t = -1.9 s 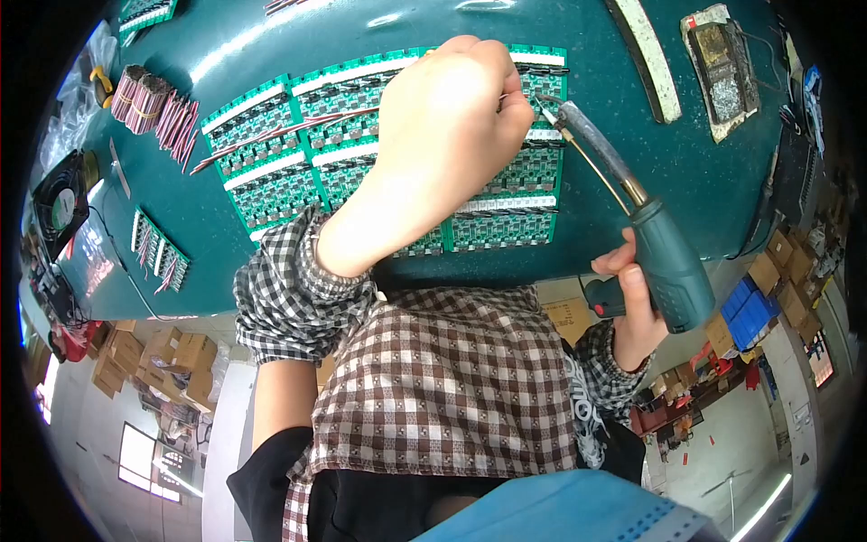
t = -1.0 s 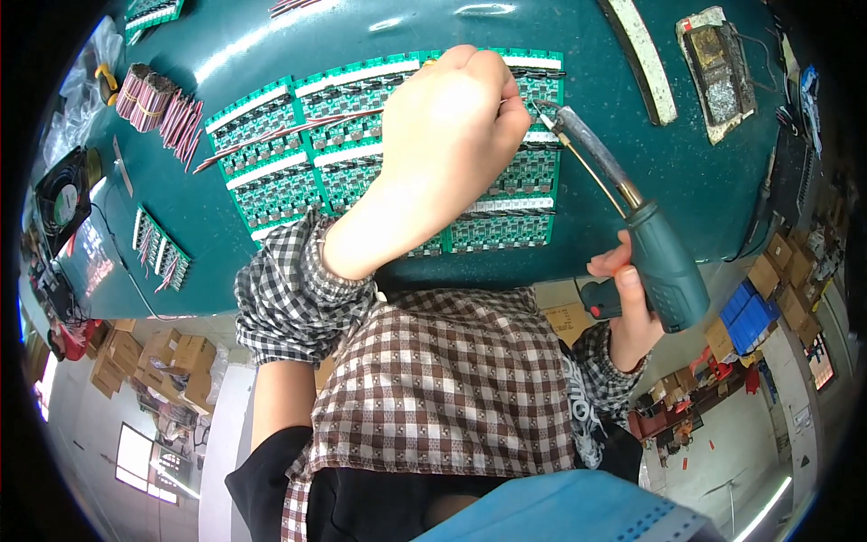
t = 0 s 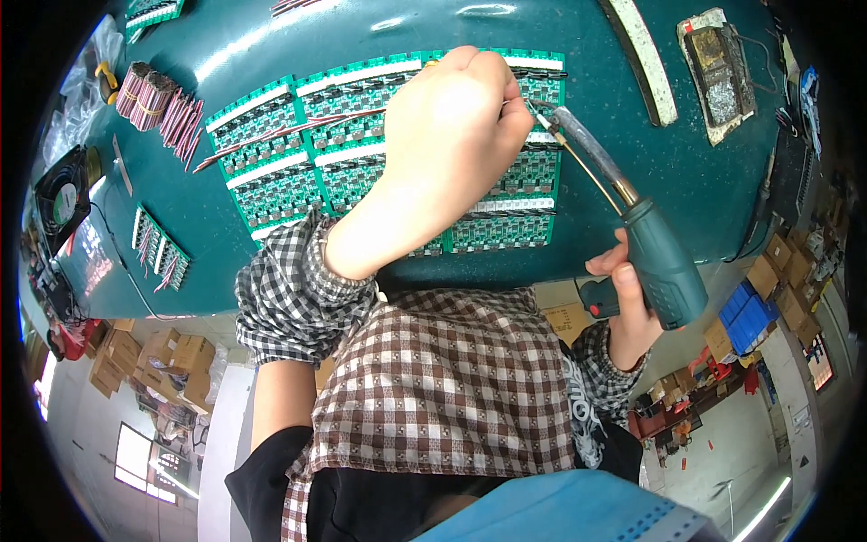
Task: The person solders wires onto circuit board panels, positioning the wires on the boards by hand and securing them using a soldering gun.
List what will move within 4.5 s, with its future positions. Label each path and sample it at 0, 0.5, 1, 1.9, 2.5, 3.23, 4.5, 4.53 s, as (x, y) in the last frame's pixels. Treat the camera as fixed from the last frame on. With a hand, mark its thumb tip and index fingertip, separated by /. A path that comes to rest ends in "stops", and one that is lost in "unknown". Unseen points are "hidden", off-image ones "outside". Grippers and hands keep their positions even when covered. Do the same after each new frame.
green soldering gun: (649, 233) (655, 237) (677, 239) (700, 235) (699, 240) (697, 250) (670, 246) (669, 246)
right hand: (620, 263)/(623, 229) (623, 267)/(626, 230) (649, 264)/(647, 227) (684, 257)/(670, 221) (679, 263)/(670, 226) (676, 277)/(670, 237) (646, 275)/(643, 236) (645, 274)/(642, 236)

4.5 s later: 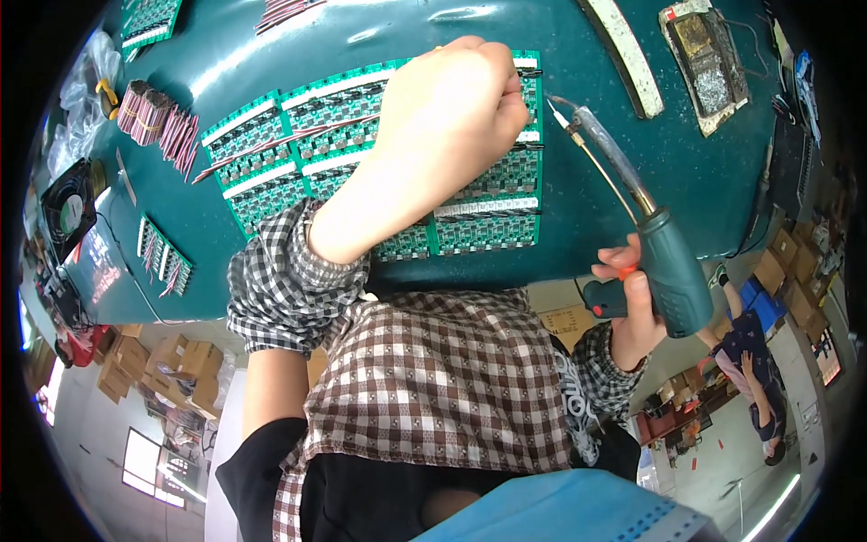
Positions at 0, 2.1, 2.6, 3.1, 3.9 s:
green soldering gun: (661, 241) (643, 231) (645, 232) (649, 234) (765, 235)
right hand: (635, 271)/(633, 232) (610, 262)/(617, 228) (611, 263)/(617, 228) (615, 266)/(623, 230) (744, 264)/(746, 249)

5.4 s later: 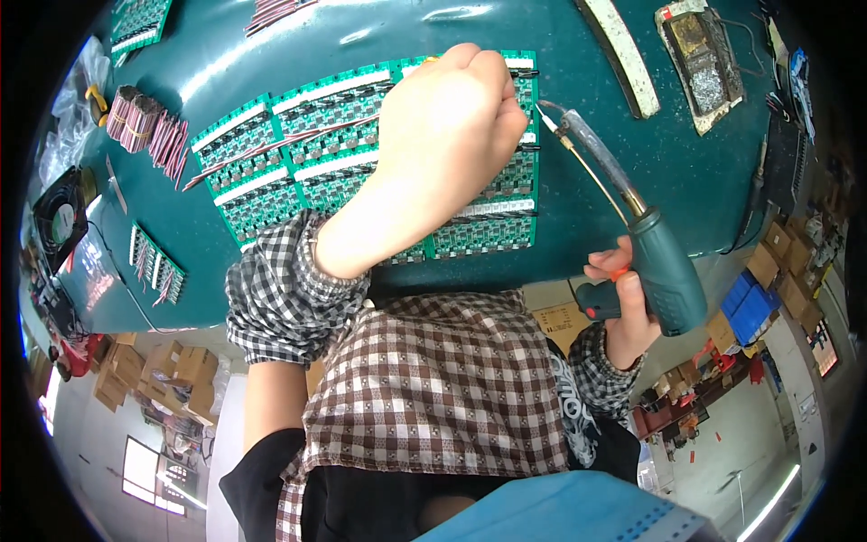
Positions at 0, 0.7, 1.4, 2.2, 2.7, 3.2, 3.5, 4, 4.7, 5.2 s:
green soldering gun: (654, 240) (640, 236) (636, 236) (641, 236) (646, 238) (649, 237) (647, 236) (643, 233) (648, 238) (653, 238)
right hand: (627, 273)/(624, 235) (604, 269)/(611, 233) (603, 267)/(613, 232) (603, 269)/(613, 238) (610, 269)/(618, 236) (617, 270)/(620, 234) (616, 266)/(619, 231) (610, 265)/(615, 231) (618, 266)/(620, 235) (627, 270)/(625, 231)

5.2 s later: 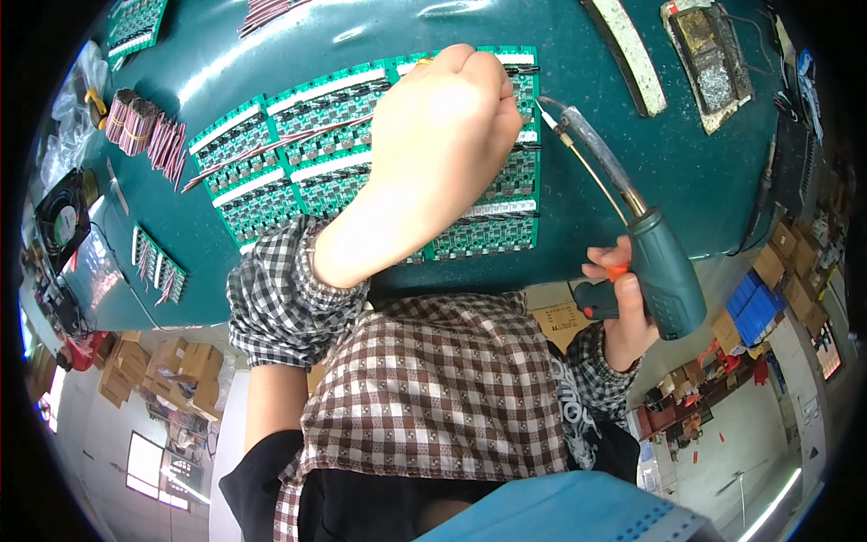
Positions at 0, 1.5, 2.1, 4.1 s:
right hand: (627, 272)/(626, 232) (617, 275)/(621, 234) (611, 273)/(616, 235) (605, 270)/(611, 236)

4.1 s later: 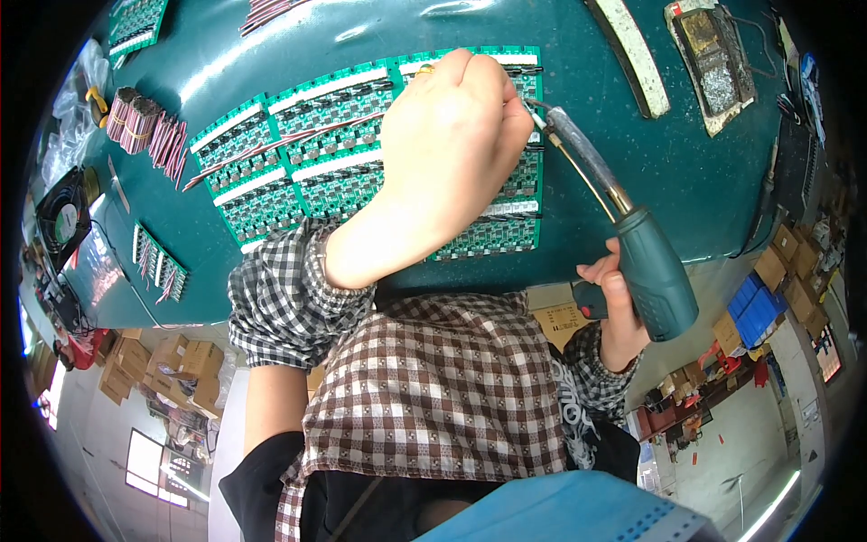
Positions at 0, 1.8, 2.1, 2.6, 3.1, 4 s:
green soldering gun: (642, 238) (640, 238) (645, 244) (665, 242) (690, 228) (700, 221)
short red, white and black wire: hidden hidden hidden hidden (495, 104) (554, 141)
right hand: (607, 272)/(614, 238) (604, 274)/(610, 238) (609, 274)/(617, 239) (639, 274)/(632, 238) (692, 253)/(659, 216) (703, 237)/(679, 206)

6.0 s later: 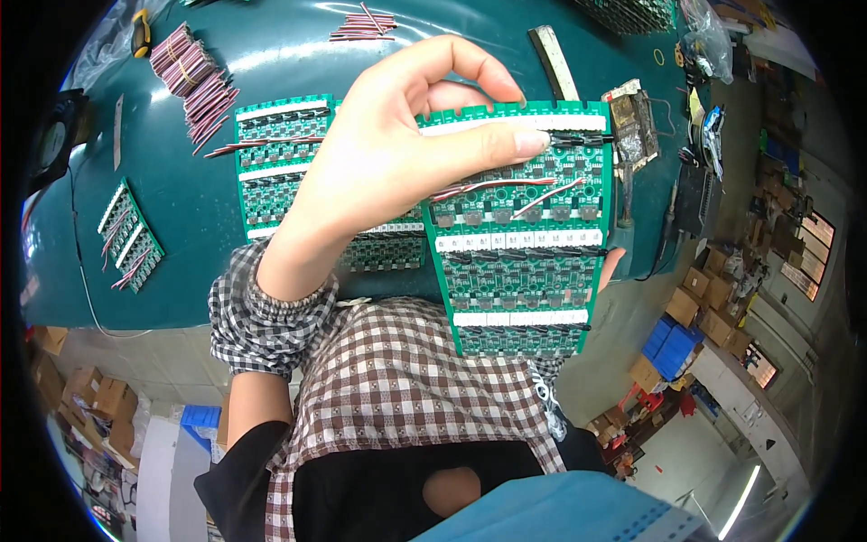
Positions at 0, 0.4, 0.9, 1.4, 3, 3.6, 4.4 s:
short red, white and black wire: (549, 198) (548, 196) (553, 204) (551, 207) hidden (559, 191) (565, 207)

